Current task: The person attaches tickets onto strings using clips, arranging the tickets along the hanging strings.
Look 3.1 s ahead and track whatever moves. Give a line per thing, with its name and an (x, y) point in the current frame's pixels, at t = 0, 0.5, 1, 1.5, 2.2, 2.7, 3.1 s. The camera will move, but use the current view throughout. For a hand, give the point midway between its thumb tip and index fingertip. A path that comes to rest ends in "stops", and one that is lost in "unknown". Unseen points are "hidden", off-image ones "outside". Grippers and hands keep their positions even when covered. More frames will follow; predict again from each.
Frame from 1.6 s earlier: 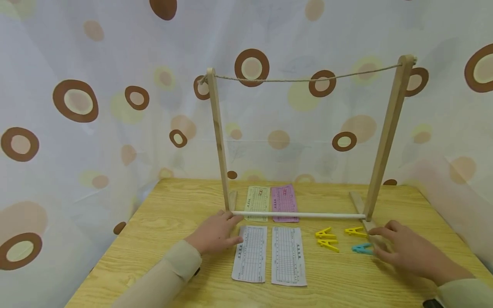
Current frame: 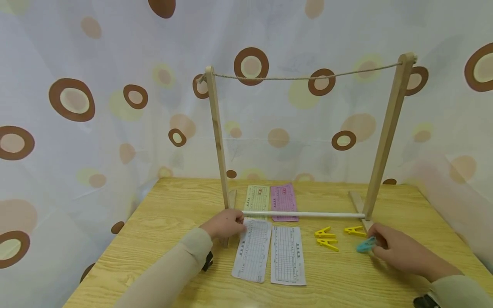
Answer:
white paper ticket: (253, 250) (259, 243) (263, 238) (285, 214) (321, 181) (345, 148) (361, 125)
light blue clothespin: (366, 246) (365, 234) (365, 221) (370, 196) (390, 142) (395, 79) (386, 58)
left hand: (249, 225) (255, 214) (261, 210) (280, 194) (310, 159) (331, 125) (344, 103)
right hand: (369, 240) (370, 230) (370, 218) (377, 193) (399, 136) (406, 76) (401, 54)

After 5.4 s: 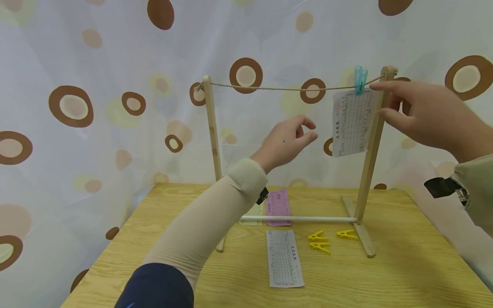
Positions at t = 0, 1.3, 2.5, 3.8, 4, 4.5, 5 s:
left hand: (319, 133) (290, 193) (277, 232) (271, 238) (271, 235) (270, 232) (272, 228)
right hand: (375, 102) (343, 192) (328, 243) (327, 247) (328, 247) (333, 245) (335, 241)

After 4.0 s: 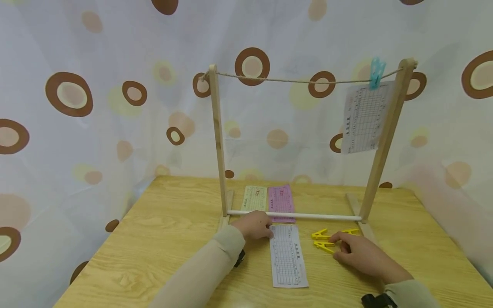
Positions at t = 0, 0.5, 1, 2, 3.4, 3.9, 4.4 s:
white paper ticket: (288, 256) (288, 251) (289, 249) (292, 244) (289, 196) (299, 177) (315, 143)
yellow clothespin: (324, 246) (329, 246) (333, 244) (331, 230) (356, 164) (356, 122) (351, 80)
left hand: (274, 232) (274, 229) (276, 225) (279, 217) (279, 179) (286, 160) (299, 127)
right hand: (332, 245) (337, 243) (339, 239) (337, 226) (362, 164) (366, 121) (362, 76)

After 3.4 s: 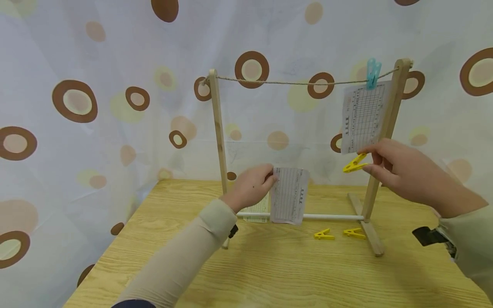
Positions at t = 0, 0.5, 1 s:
white paper ticket: (290, 196) (298, 177) (314, 143)
yellow clothespin: (355, 163) (354, 121) (348, 81)
left hand: (280, 180) (286, 161) (298, 128)
right hand: (362, 163) (364, 120) (358, 77)

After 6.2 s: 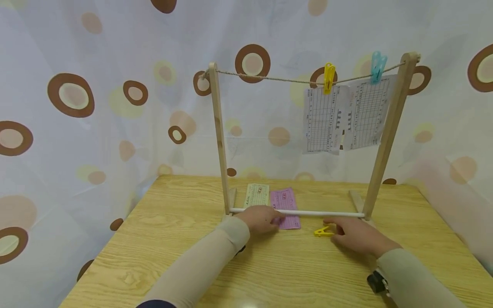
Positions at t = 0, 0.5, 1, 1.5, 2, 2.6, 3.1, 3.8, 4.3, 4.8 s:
pink paper ticket: (286, 208) (286, 218) (291, 233) (291, 249) (290, 249) (288, 253) (287, 245) (281, 234) (280, 217) (279, 200)
yellow clothespin: (324, 232) (323, 232) (324, 233) (327, 231) (323, 225) (322, 225) (321, 222) (322, 209) (324, 196) (317, 178)
left hand: (287, 221) (285, 221) (289, 228) (282, 234) (278, 224) (279, 227) (279, 219) (281, 207) (278, 195) (273, 182)
right hand: (328, 227) (329, 229) (330, 231) (333, 229) (330, 222) (329, 223) (329, 221) (330, 208) (331, 196) (326, 178)

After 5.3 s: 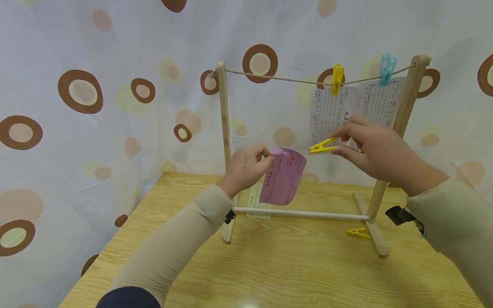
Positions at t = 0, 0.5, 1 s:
pink paper ticket: (283, 176) (286, 149) (286, 126)
yellow clothespin: (323, 146) (312, 109) (306, 83)
left hand: (276, 160) (277, 133) (275, 109)
right hand: (334, 148) (324, 110) (319, 80)

